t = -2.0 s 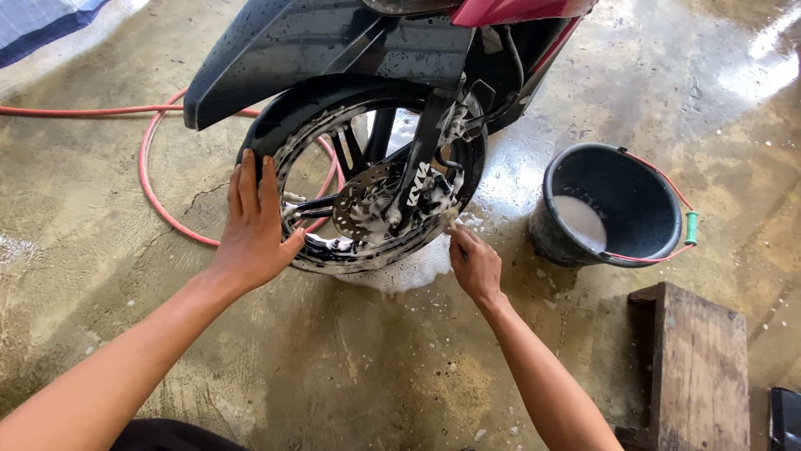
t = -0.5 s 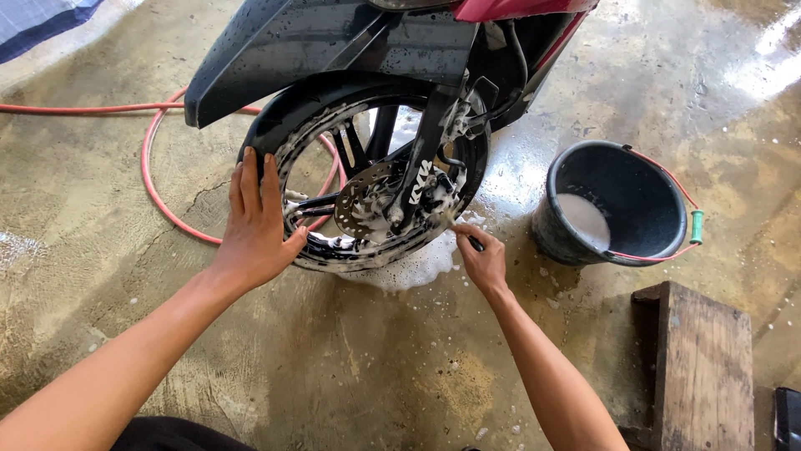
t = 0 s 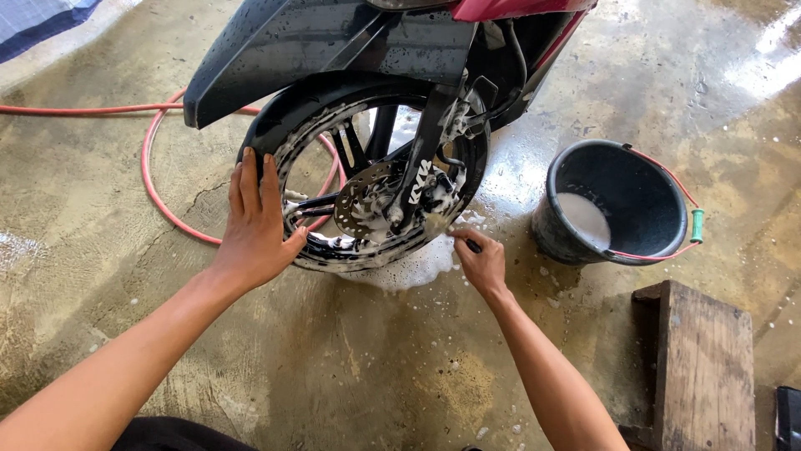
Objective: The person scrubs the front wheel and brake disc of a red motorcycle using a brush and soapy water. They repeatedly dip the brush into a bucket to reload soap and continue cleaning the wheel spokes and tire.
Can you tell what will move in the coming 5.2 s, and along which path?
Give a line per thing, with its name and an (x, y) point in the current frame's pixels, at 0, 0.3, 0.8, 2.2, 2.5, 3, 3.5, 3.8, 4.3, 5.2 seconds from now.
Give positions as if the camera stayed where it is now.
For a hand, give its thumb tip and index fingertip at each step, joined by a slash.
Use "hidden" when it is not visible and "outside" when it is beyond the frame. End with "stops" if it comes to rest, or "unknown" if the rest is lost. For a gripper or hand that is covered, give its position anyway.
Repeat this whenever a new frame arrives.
small scrub brush with black handle: (454, 234) (457, 233) (458, 230) (454, 236) (454, 228) (438, 236) (422, 250) (409, 255) (396, 259) (392, 256)
right hand: (455, 241)/(451, 233) (459, 240)/(451, 233) (457, 238)/(449, 232) (453, 241)/(446, 234) (454, 242)/(445, 238) (437, 251)/(429, 244) (421, 264)/(414, 258) (413, 270)/(405, 265) (401, 271)/(391, 269) (397, 266)/(387, 259)

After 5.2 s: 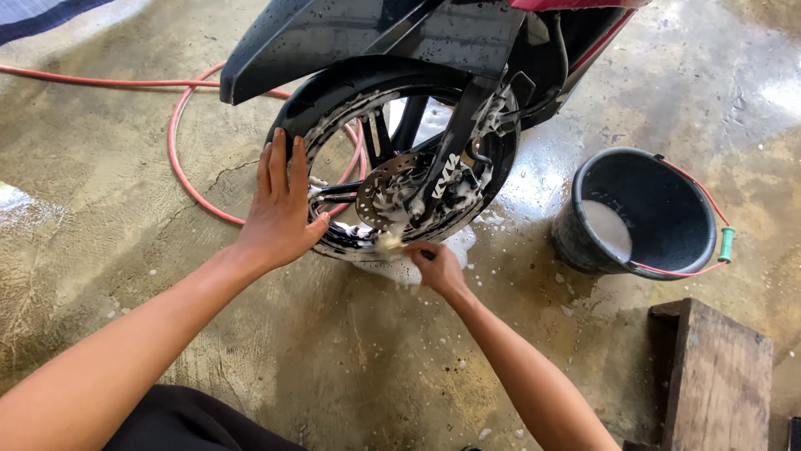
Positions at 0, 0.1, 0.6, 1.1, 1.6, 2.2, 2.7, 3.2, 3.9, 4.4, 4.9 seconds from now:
small scrub brush with black handle: (408, 248) (418, 245) (447, 238) (461, 236) (464, 237) (478, 225) (481, 223) (496, 217) (480, 229) (487, 225) (480, 224)
right hand: (413, 258)/(403, 251) (419, 253)/(413, 247) (443, 249)/(435, 241) (457, 248)/(449, 239) (464, 246)/(457, 240) (474, 233)/(469, 223) (478, 232)/(473, 222) (496, 226)/(493, 217) (473, 239)/(476, 222) (482, 229)/(477, 223) (474, 230)/(470, 223)

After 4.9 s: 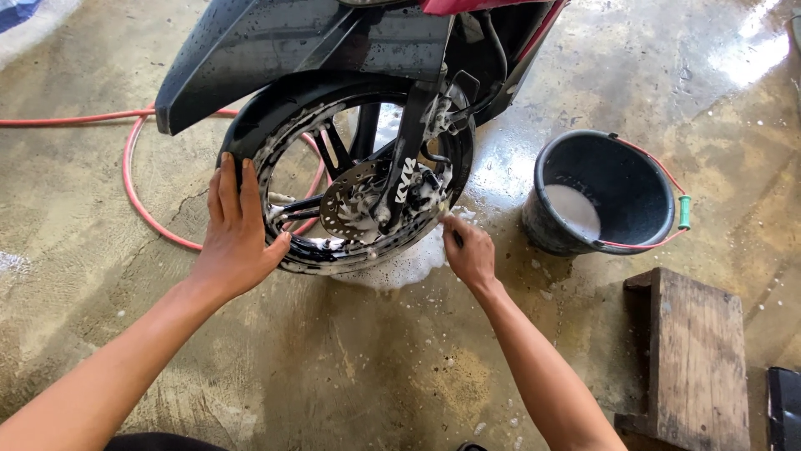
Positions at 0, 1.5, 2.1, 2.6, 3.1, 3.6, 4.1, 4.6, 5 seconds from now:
small scrub brush with black handle: (448, 222) (441, 227) (441, 232) (436, 234) (428, 243) (420, 246) (402, 254) (386, 262) (389, 261)
right hand: (443, 228)/(438, 221) (439, 236)/(432, 228) (441, 240)/(432, 231) (437, 241)/(430, 236) (434, 252)/(426, 245) (425, 256)/(420, 250) (408, 264)/(401, 259) (389, 273)/(381, 266) (394, 272)/(386, 266)

